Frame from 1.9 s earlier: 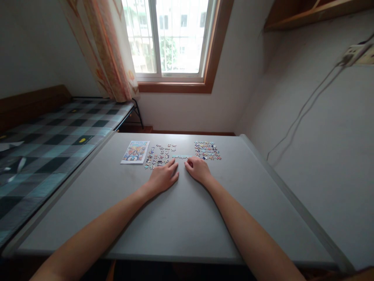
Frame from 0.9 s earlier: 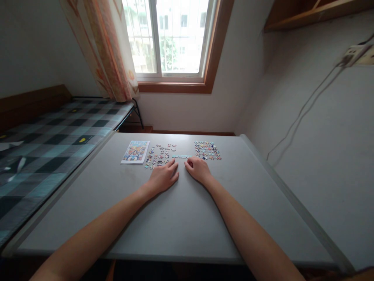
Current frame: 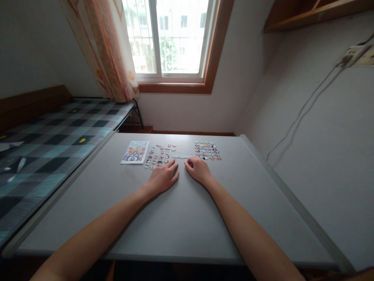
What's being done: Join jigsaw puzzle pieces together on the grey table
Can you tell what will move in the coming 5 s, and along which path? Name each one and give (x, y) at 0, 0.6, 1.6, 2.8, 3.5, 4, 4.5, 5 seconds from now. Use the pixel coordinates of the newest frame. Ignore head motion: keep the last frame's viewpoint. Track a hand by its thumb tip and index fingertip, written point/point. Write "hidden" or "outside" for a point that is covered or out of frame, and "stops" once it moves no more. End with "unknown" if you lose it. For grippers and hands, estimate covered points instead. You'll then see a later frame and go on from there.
right hand: (186, 163)/(188, 167) (186, 162)/(186, 164) (190, 161)/(188, 152) (190, 160)/(186, 155) (184, 163)/(181, 153) (179, 166)/(178, 155) (193, 159)/(189, 155) (192, 160)/(189, 155)

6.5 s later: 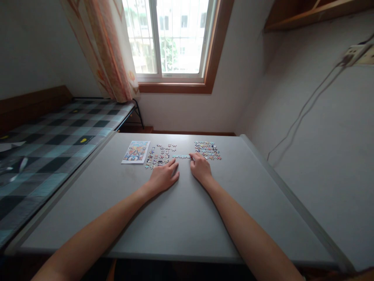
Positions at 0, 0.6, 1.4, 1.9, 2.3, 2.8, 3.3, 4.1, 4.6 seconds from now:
right hand: (194, 161)/(189, 156) (190, 163)/(187, 166) (189, 163)/(184, 158) (185, 163)/(183, 159) (184, 163)/(183, 158) (185, 163)/(183, 158) (184, 163)/(183, 158) (187, 162)/(184, 160) (185, 165)/(184, 166)

